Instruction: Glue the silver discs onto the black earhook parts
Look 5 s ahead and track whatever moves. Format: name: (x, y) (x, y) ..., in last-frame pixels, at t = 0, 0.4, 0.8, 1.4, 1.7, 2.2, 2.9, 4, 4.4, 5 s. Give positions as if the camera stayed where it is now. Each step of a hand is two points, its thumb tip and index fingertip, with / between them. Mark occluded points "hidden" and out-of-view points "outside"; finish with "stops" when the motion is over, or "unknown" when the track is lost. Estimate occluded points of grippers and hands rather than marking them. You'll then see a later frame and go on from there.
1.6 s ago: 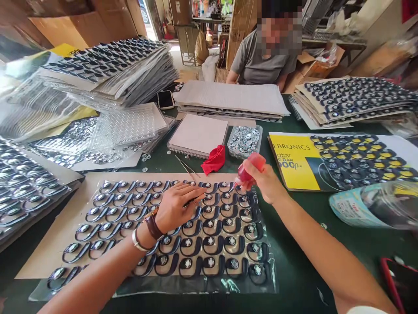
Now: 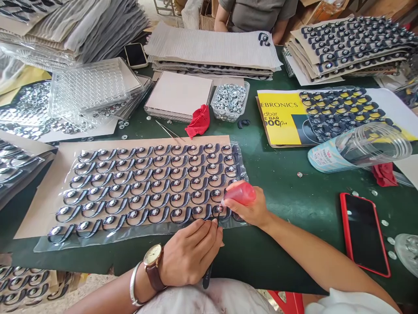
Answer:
red glue squeeze bottle: (239, 194) (243, 191) (240, 191) (243, 190) (240, 194) (242, 173) (234, 175) (241, 172) (239, 174) (238, 158)
black tweezers: (210, 255) (211, 254) (211, 252) (206, 244) (195, 231) (200, 230) (210, 226) (205, 221) (200, 214) (193, 203)
left hand: (219, 244)/(224, 232) (218, 243)/(224, 232) (218, 243)/(224, 231) (213, 234)/(222, 228) (209, 223)/(218, 220) (209, 221)/(220, 214) (215, 221)/(220, 211) (212, 214)/(219, 207) (206, 209)/(218, 203) (205, 201)/(214, 195)
right hand: (225, 201)/(228, 201) (228, 196)/(230, 195) (225, 196)/(228, 197) (228, 195)/(231, 203) (224, 201)/(228, 201) (226, 177)/(229, 179) (220, 179)/(224, 182) (226, 174)/(229, 183) (225, 175)/(228, 185) (222, 167)/(228, 170)

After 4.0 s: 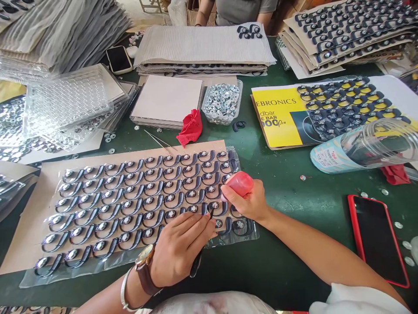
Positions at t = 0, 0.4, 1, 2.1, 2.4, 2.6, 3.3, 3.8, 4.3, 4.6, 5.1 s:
red glue squeeze bottle: (239, 185) (237, 187) (235, 171) (228, 172) (231, 169) (230, 169) (233, 167) (228, 175) (224, 155) stops
black tweezers: (202, 246) (196, 238) (188, 226) (202, 226) (202, 225) (201, 224) (197, 219) (184, 200) (193, 205) (200, 203) (197, 202)
left hand: (209, 236)/(217, 227) (203, 231)/(215, 223) (201, 221)/(210, 215) (206, 219)/(215, 208) (207, 218)/(215, 208) (207, 218)/(215, 207) (200, 212)/(214, 203) (197, 198)/(206, 194) (198, 200)/(208, 189) (202, 201)/(210, 191) (204, 198)/(211, 189)
right hand: (222, 189)/(227, 197) (221, 190)/(226, 200) (217, 183)/(225, 185) (212, 177)/(218, 181) (215, 173)/(220, 179) (214, 173)/(219, 178) (216, 170)/(221, 180) (212, 181)/(218, 183) (208, 160)/(215, 165) (206, 164)/(211, 168) (207, 160)/(213, 165)

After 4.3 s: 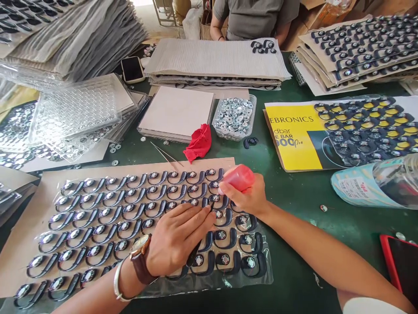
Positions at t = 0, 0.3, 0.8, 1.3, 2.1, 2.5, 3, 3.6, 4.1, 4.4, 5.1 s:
red glue squeeze bottle: (238, 180) (233, 182) (235, 180) (238, 176) (239, 178) (235, 183) (239, 161) (232, 166) (232, 166) (233, 165) (237, 163)
black tweezers: (200, 239) (208, 236) (205, 237) (204, 237) (201, 234) (191, 218) (197, 223) (209, 216) stops
left hand: (206, 233)/(218, 219) (210, 234)/(220, 220) (214, 233)/(221, 220) (211, 231)/(220, 219) (205, 227)/(221, 217) (205, 214)/(216, 209) (203, 215)/(216, 205) (211, 215)/(221, 203) stops
right hand: (220, 185)/(227, 189) (217, 188)/(222, 191) (218, 184)/(223, 188) (221, 179)/(230, 188) (222, 182)/(228, 191) (218, 187)/(225, 191) (221, 166)/(227, 173) (216, 171)/(221, 176) (216, 170)/(222, 176) (217, 168)/(223, 175) (221, 164)/(225, 173)

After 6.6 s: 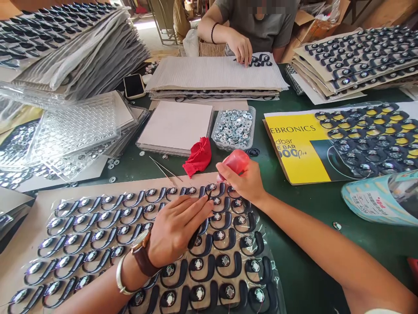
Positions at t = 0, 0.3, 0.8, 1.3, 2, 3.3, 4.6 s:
red glue squeeze bottle: (234, 165) (232, 164) (227, 168) (230, 165) (233, 163) (294, 213) (302, 280)
black tweezers: (199, 225) (204, 223) (209, 222) (208, 222) (205, 224) outside outside
left hand: (203, 219)/(216, 207) (207, 218)/(217, 206) (211, 223)/(220, 206) (209, 222)/(220, 207) (210, 218)/(219, 207) outside/(241, 313) outside
right hand: (218, 166)/(224, 176) (216, 166)/(221, 175) (212, 170)/(217, 179) (214, 168)/(219, 177) (218, 163)/(223, 177) (279, 210)/(273, 216) (280, 288)/(279, 286)

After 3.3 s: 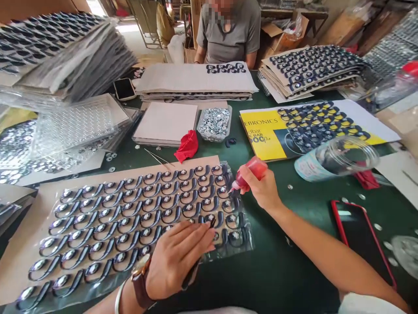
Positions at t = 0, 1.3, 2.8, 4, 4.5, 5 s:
red glue squeeze bottle: (251, 173) (259, 217) (261, 216) (253, 201) (256, 197) (255, 196)
black tweezers: (198, 256) (235, 289) (227, 277) (231, 260) stops
left hand: (207, 245)/(218, 233) (243, 281)/(248, 269) (231, 268)/(246, 261) (237, 253)/(243, 243) (233, 251)/(243, 242) (234, 249)/(243, 242)
right hand: (241, 171)/(240, 179) (245, 222)/(246, 226) (247, 220)/(250, 229) (239, 204)/(241, 210) (242, 199)/(244, 207) (241, 198)/(243, 206)

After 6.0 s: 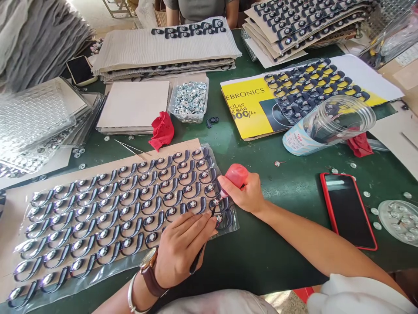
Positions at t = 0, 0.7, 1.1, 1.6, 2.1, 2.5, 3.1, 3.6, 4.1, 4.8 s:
red glue squeeze bottle: (235, 177) (232, 184) (230, 166) (224, 169) (223, 168) (226, 164) (227, 162) (227, 164) (226, 160) (215, 155)
black tweezers: (202, 242) (184, 220) (189, 226) (204, 222) (205, 222) (204, 222) (200, 224) (194, 219) (178, 204) (199, 203)
left hand: (205, 233)/(218, 224) (200, 215)/(207, 211) (197, 218)/(208, 209) (202, 222)/(214, 208) (203, 224)/(215, 208) (203, 222)/(214, 207) (199, 217)/(213, 205) (197, 212)/(210, 202) (193, 200)/(200, 193) (200, 201)/(208, 191)
right hand: (220, 180)/(227, 193) (214, 191)/(222, 195) (212, 175)/(220, 182) (208, 174)/(212, 176) (206, 173)/(213, 178) (209, 167)/(214, 176) (211, 164)/(217, 176) (211, 166)/(218, 178) (209, 162)/(215, 172) (200, 161)/(205, 165)

